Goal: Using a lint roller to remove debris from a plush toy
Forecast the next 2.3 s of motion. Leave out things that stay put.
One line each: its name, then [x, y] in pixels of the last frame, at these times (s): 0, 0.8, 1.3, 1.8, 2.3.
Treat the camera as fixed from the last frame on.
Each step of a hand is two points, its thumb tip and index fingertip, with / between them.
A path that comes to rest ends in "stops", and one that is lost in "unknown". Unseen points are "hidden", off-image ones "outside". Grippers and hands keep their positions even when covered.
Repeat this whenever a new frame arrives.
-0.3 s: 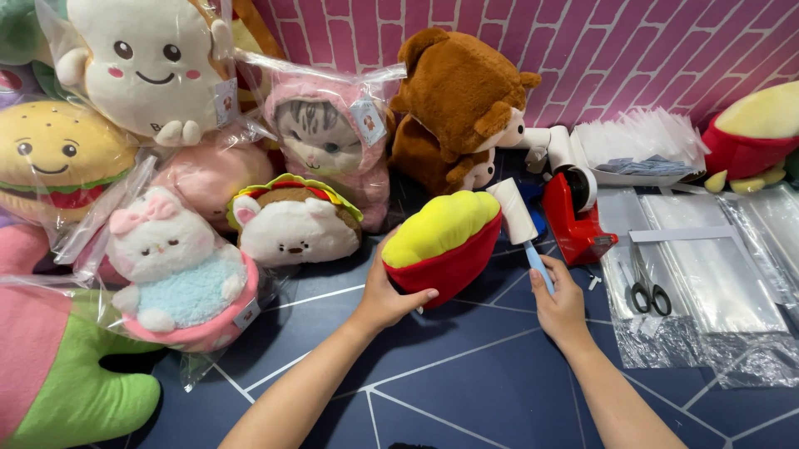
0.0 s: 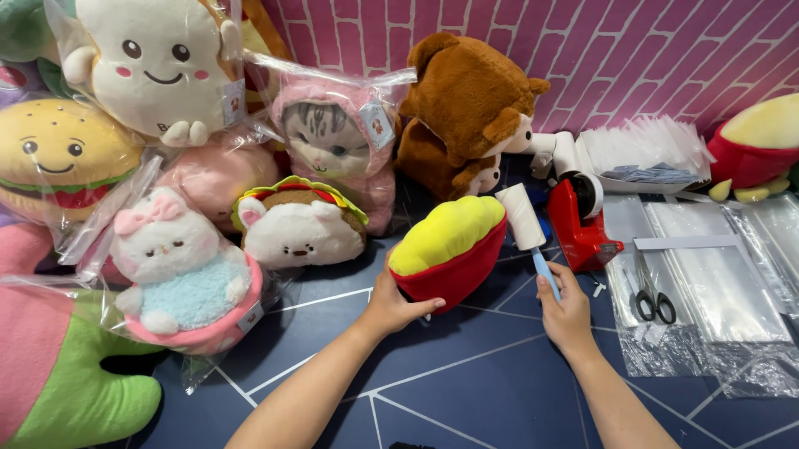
lint roller with blue handle: [527, 231] [462, 263] [429, 278] [440, 265] [467, 235]
left hand: [439, 302]/[407, 238] [438, 293]/[413, 251] [437, 295]/[426, 265] [437, 295]/[417, 255] [437, 295]/[411, 250]
right hand: [541, 274]/[540, 266] [493, 312]/[489, 289] [473, 317]/[463, 295] [476, 308]/[471, 284] [499, 283]/[496, 259]

